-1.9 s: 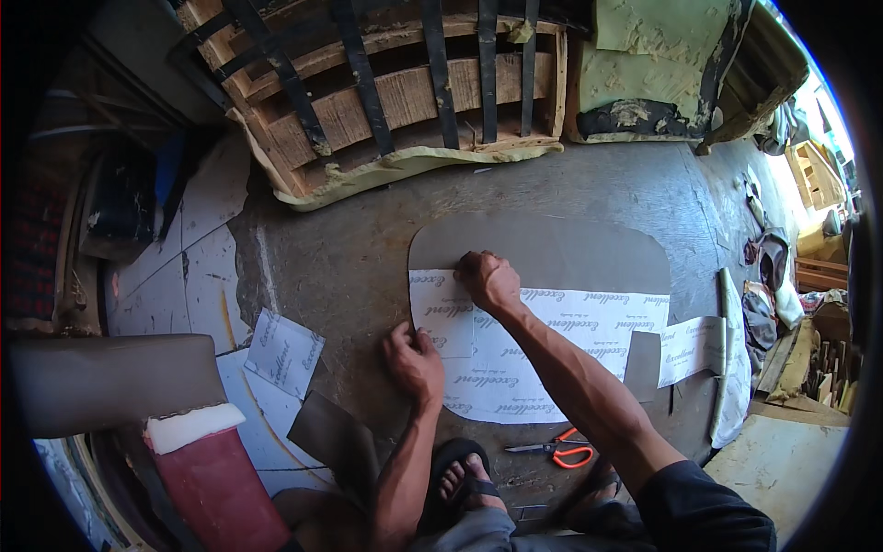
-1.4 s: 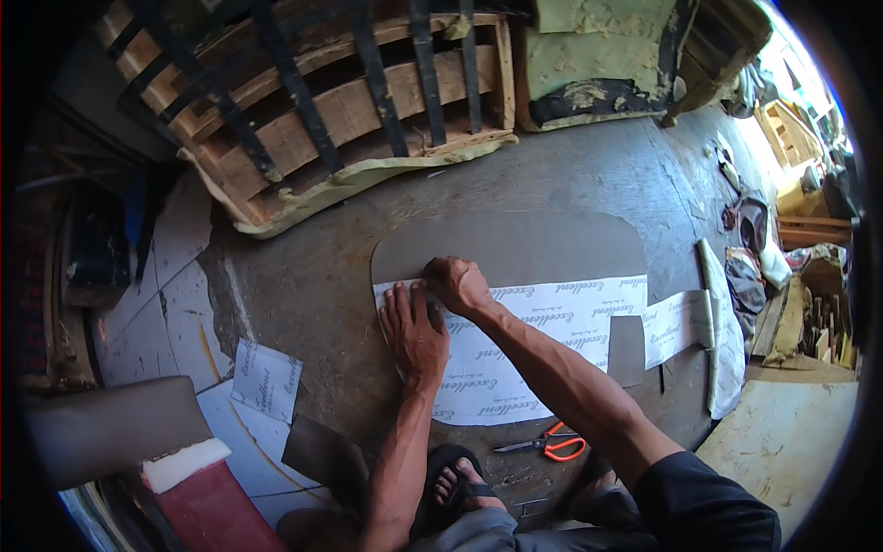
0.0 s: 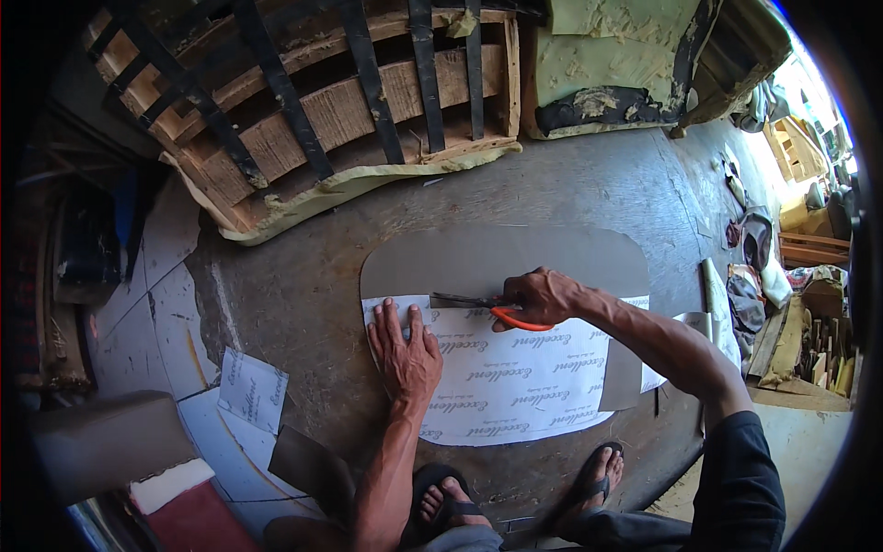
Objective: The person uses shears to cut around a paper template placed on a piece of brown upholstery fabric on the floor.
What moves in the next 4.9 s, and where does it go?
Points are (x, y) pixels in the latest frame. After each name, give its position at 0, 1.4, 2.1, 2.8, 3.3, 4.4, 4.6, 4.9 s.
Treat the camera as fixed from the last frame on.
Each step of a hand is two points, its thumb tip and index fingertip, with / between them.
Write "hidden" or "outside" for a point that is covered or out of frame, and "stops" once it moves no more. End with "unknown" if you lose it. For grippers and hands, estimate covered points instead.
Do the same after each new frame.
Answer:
orange-handled shears: (497, 308) (477, 309) (466, 307) (449, 306) (439, 311) (423, 306) (460, 254) (505, 223)
right hand: (502, 324)/(517, 300) (480, 325)/(492, 307) (470, 322)/(480, 302) (454, 321)/(465, 302) (441, 317)/(454, 301) (428, 312)/(443, 298) (460, 265)/(475, 253) (471, 255)/(468, 239)

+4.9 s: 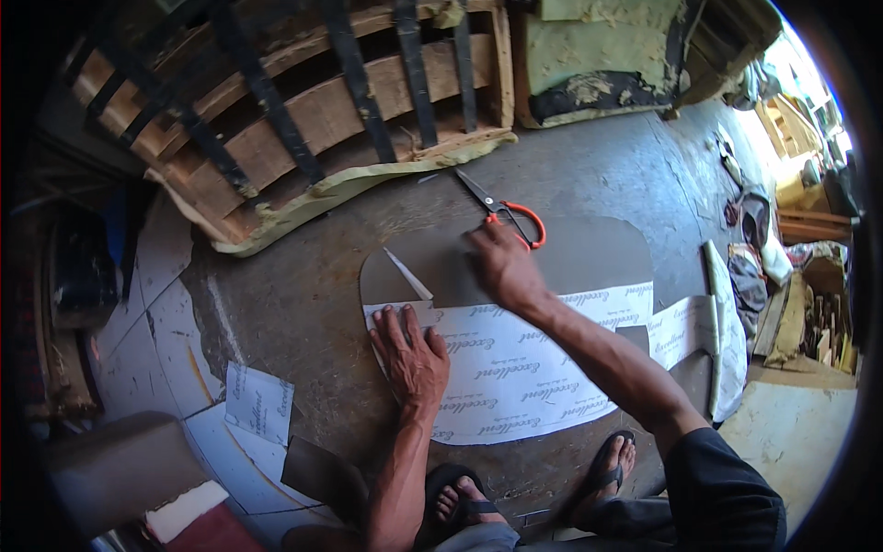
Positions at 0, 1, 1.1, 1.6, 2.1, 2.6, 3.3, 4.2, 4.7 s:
square white-backed fabric piece: (259, 403) (259, 403) (259, 403) (259, 403) (259, 403) (259, 403) (262, 393) (568, 384) (563, 386)
small white-backed fabric panel: (399, 320) (411, 311) (413, 309) (411, 308) (408, 336) stops
left hand: (432, 326)/(409, 304) (433, 320)/(411, 298) (437, 318)/(413, 296) (434, 311)/(412, 288) (345, 458)/(319, 451) (366, 407)/(352, 395) (297, 400)/(276, 388) (554, 418)/(554, 405) (522, 408)/(524, 395)
right hand: (476, 250)/(473, 233) (485, 220)/(482, 214) (589, 179)/(590, 166) (652, 412)/(652, 402) (635, 433)/(632, 426) (611, 438)/(608, 429) (621, 440)/(618, 433) (581, 399)/(574, 383) (677, 362)/(668, 348)

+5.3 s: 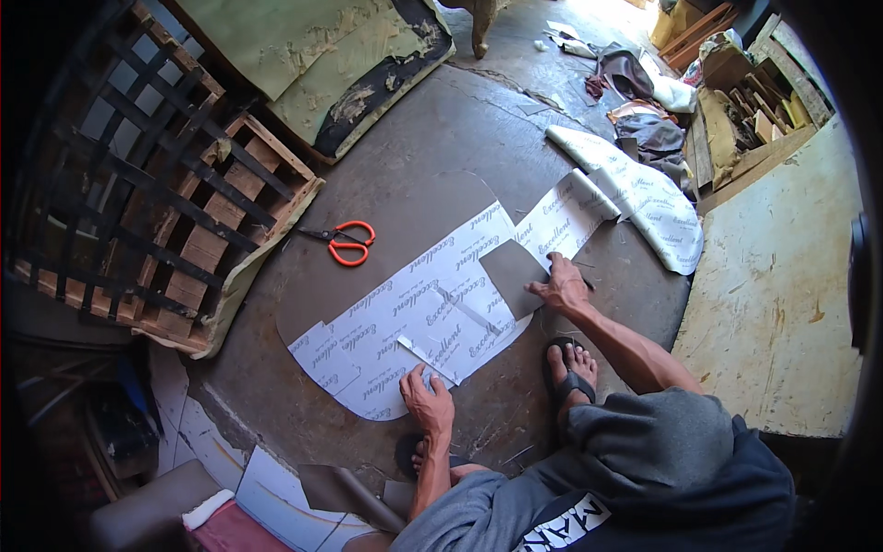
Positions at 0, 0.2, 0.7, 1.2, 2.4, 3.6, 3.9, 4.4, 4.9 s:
orange-handled shears: (341, 240) (341, 240) (341, 240) (341, 240) (341, 240) (341, 240) (341, 240) (349, 236) (370, 222)
small brown fabric template piece: (515, 277) (518, 274) (452, 333) (447, 335) (447, 336) (447, 332) (452, 334) (452, 334) (464, 321)
square white-backed fabric piece: (448, 335) (453, 333) (434, 357) (430, 358) (414, 350) (415, 349) (424, 348) (424, 348) (434, 340)
left hand: (433, 374)/(420, 363) (433, 369)/(421, 356) (413, 356)/(401, 344) (434, 363)/(413, 346) (446, 358)/(423, 340) (479, 354)/(467, 330) (441, 377)/(432, 355) (480, 375)/(476, 356) (487, 347)/(480, 330)
right hand: (531, 281)/(550, 260) (531, 286)/(547, 267) (467, 337)/(462, 327) (468, 338)/(465, 330) (479, 326)/(488, 319) (539, 267)/(537, 258) (377, 219)/(373, 211) (368, 221)/(372, 217) (360, 231)/(370, 235)

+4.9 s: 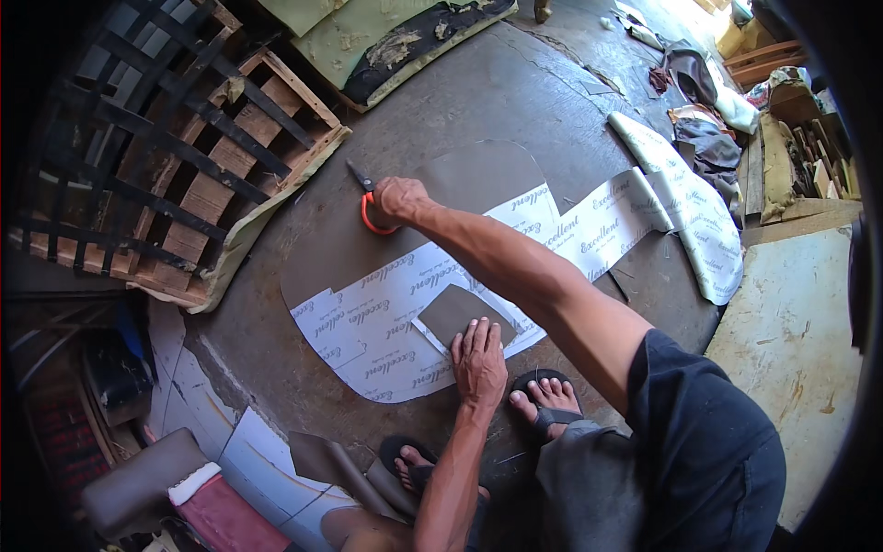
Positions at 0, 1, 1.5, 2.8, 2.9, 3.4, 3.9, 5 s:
orange-handled shears: (371, 197) (533, 374) (519, 372) (511, 360) (513, 361) (500, 353) (497, 348) (486, 329)
small brown fabric template piece: (464, 317) (440, 329) stops
square white-backed fabric piece: (429, 335) (410, 347) (409, 346) (409, 346) (409, 345) (408, 343) stops
left hand: (484, 347)/(479, 328) (487, 350)/(474, 326) (480, 344)/(480, 334) (480, 348)/(480, 336) (480, 347)/(479, 335) (476, 349)/(474, 337) (471, 349)/(468, 338) (456, 359)/(456, 345)
right hand: (359, 204)/(369, 209) (534, 380)/(542, 376) (511, 376)/(530, 382) (505, 366)/(518, 366) (507, 368)/(519, 367) (494, 358)/(512, 357) (491, 352)/(509, 353) (479, 335)/(502, 338)

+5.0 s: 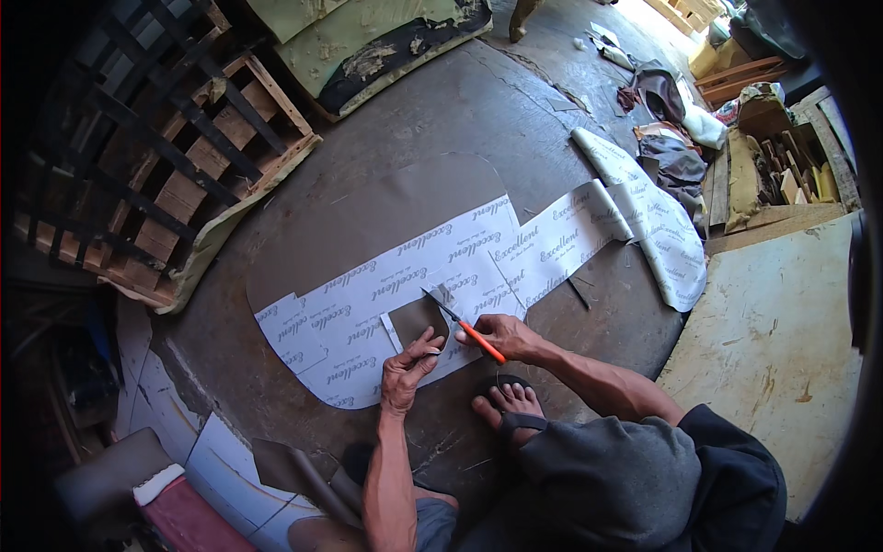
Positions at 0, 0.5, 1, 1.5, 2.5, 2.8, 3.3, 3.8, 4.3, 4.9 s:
orange-handled shears: (466, 328) (441, 274) (538, 244) (412, 286) (504, 350) (513, 366) (503, 367) (495, 362) (490, 363) (484, 356)
square white-backed fabric piece: (392, 333) (387, 332) (389, 332) (408, 323) (443, 304) (446, 305) (441, 305) stops
left hand: (436, 357)/(436, 344) (418, 361)/(420, 343) (419, 362)/(426, 347) (428, 361)/(436, 350) (437, 353)/(448, 320) (437, 355)/(452, 325) (435, 360)/(451, 328) stops
right hand: (459, 334)/(482, 340) (448, 290)/(466, 275) (528, 248)/(541, 235) (424, 290)/(428, 278) (498, 352)/(509, 356) (508, 371)/(520, 376) (496, 369)/(507, 377) (487, 366)/(500, 373) (482, 366)/(491, 370) (475, 361)/(492, 368)

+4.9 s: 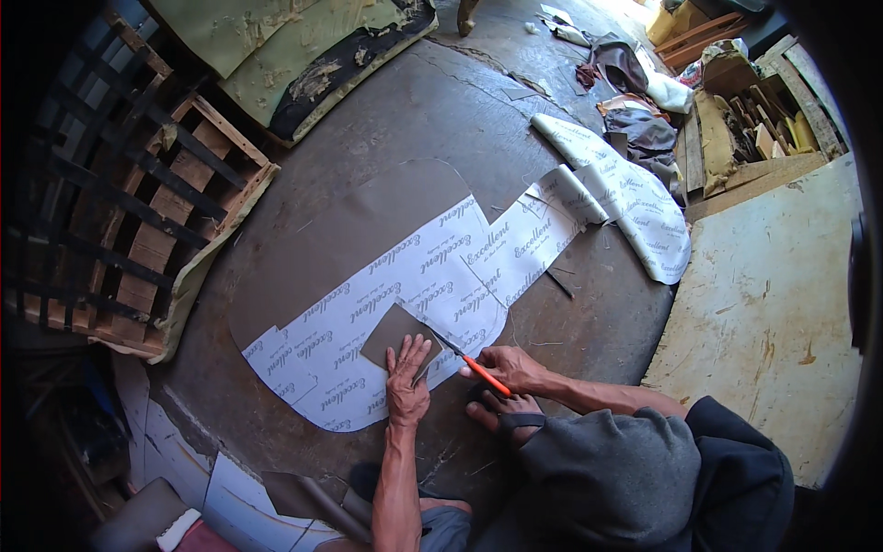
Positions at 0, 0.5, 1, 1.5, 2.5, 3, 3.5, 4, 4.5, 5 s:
orange-handled shears: (470, 363) (459, 358) (446, 353) (440, 346) (550, 260) (561, 264) stops
small brown fabric template piece: (399, 338) (394, 339) (390, 337) (388, 336) (407, 352) (398, 363) (403, 333) stops
small white-backed fabric panel: (279, 364) (279, 364) (279, 364) (279, 364) (279, 364) (279, 364) (279, 364) (277, 357) (257, 349) (395, 338)
left hand: (421, 370)/(429, 338) (417, 362)/(424, 341) (404, 360)/(413, 348) (389, 361)/(401, 351) (404, 389)/(435, 371) (391, 398)/(423, 382) (322, 368)/(312, 352) (306, 364)/(296, 362) (283, 360)/(277, 361) (411, 364)/(401, 359)
right hand: (463, 368)/(483, 371) (450, 362)/(473, 366) (435, 356)/(460, 361) (428, 347)/(452, 352) (522, 336)/(531, 324) (410, 333)/(415, 320) (430, 306)/(434, 303) (436, 312)/(442, 305) (432, 314)/(434, 304) (410, 328)/(406, 322)

